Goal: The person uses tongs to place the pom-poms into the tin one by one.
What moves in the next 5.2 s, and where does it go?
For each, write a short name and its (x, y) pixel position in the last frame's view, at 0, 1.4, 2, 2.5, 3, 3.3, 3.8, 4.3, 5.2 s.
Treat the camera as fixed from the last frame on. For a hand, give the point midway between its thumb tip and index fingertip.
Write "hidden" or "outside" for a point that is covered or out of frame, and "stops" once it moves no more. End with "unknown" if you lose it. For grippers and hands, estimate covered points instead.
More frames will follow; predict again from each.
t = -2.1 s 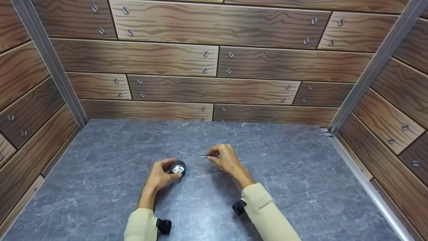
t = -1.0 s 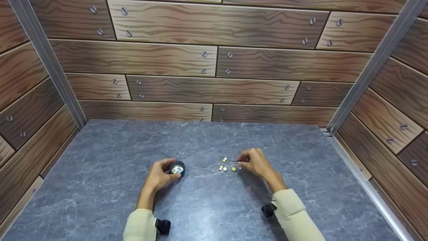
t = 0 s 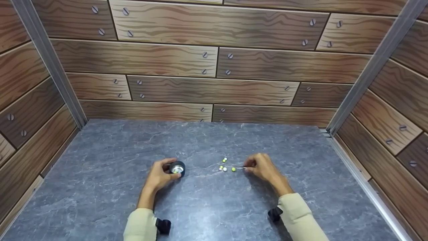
small metal tongs: (244, 167) (242, 167) (238, 165) (235, 163) (230, 163) (225, 162) (212, 161) (197, 162) (192, 163)
yellow-green pom-pom: (233, 169) (234, 169) (230, 166) (227, 165) (222, 164) (217, 163) (204, 163) (189, 165) (181, 169)
right hand: (251, 170) (251, 170) (248, 168) (245, 166) (239, 166) (234, 165) (221, 164) (207, 165) (201, 166)

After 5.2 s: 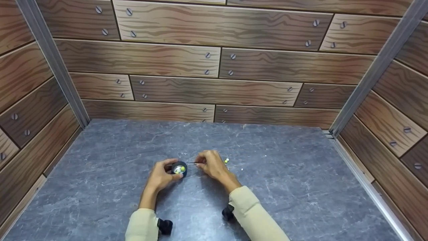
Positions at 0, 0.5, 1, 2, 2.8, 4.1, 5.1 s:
small metal tongs: (194, 163) (204, 159) (222, 159) (234, 167) (235, 169) (229, 166) (219, 165)
white pom-pom: (227, 170) (227, 170) (227, 170) (227, 170) (228, 170) (221, 167) (211, 166)
right hand: (203, 166) (214, 163) (230, 162) (242, 168) (242, 170) (237, 168) (228, 167)

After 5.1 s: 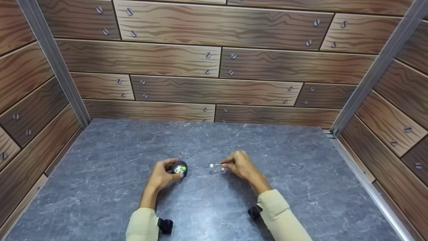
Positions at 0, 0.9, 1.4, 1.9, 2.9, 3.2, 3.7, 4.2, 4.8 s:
small metal tongs: (219, 165) (206, 161) (199, 162) (192, 163) (190, 162) (190, 162) (202, 161) (221, 157) (233, 155)
white pom-pom: (211, 165) (199, 162) (192, 163) (184, 163) (183, 164) (180, 167) stops
right hand: (228, 166) (216, 163) (208, 163) (201, 164) (199, 163) (200, 163) (211, 161) (229, 159) (241, 157)

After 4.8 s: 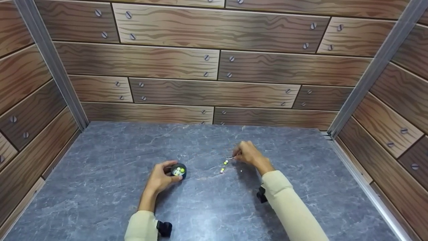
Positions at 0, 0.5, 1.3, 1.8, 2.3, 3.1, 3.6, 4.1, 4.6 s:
small metal tongs: (231, 157) (233, 160) (234, 158) (229, 157) (223, 159) (215, 162) (210, 162) (203, 163) (196, 165)
white pom-pom: (227, 161) (227, 161) (228, 159) (223, 158) (216, 160) (209, 163) (203, 163) (196, 163) (189, 165)
right hand: (239, 159) (241, 160) (242, 160) (238, 159) (232, 161) (225, 164) (220, 164) (212, 164) (206, 165)

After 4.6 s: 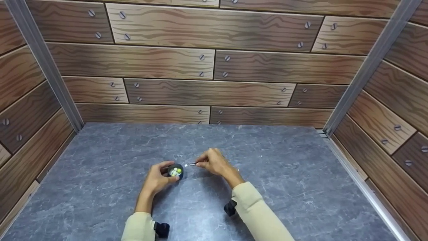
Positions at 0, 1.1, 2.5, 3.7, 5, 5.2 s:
small metal tongs: (193, 165) (186, 168) (205, 161) (229, 163) stops
right hand: (203, 165) (196, 170) (213, 163) (238, 164) stops

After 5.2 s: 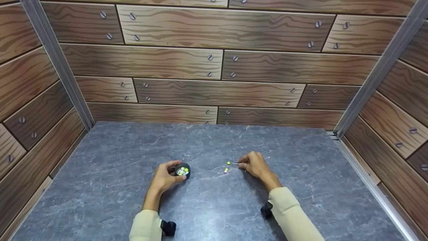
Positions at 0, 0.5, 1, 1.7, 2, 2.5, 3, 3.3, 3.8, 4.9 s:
small metal tongs: (236, 163) (235, 164) (234, 164) (234, 164) (234, 163) (229, 163) (223, 164) (218, 165) (210, 166) (194, 167)
yellow-green pom-pom: (229, 163) (229, 163) (229, 163) (228, 164) (227, 163) (223, 163) (216, 164) (211, 165) (203, 167) (187, 168)
right hand: (244, 165) (244, 165) (242, 165) (242, 166) (242, 165) (238, 164) (231, 165) (227, 166) (219, 167) (203, 168)

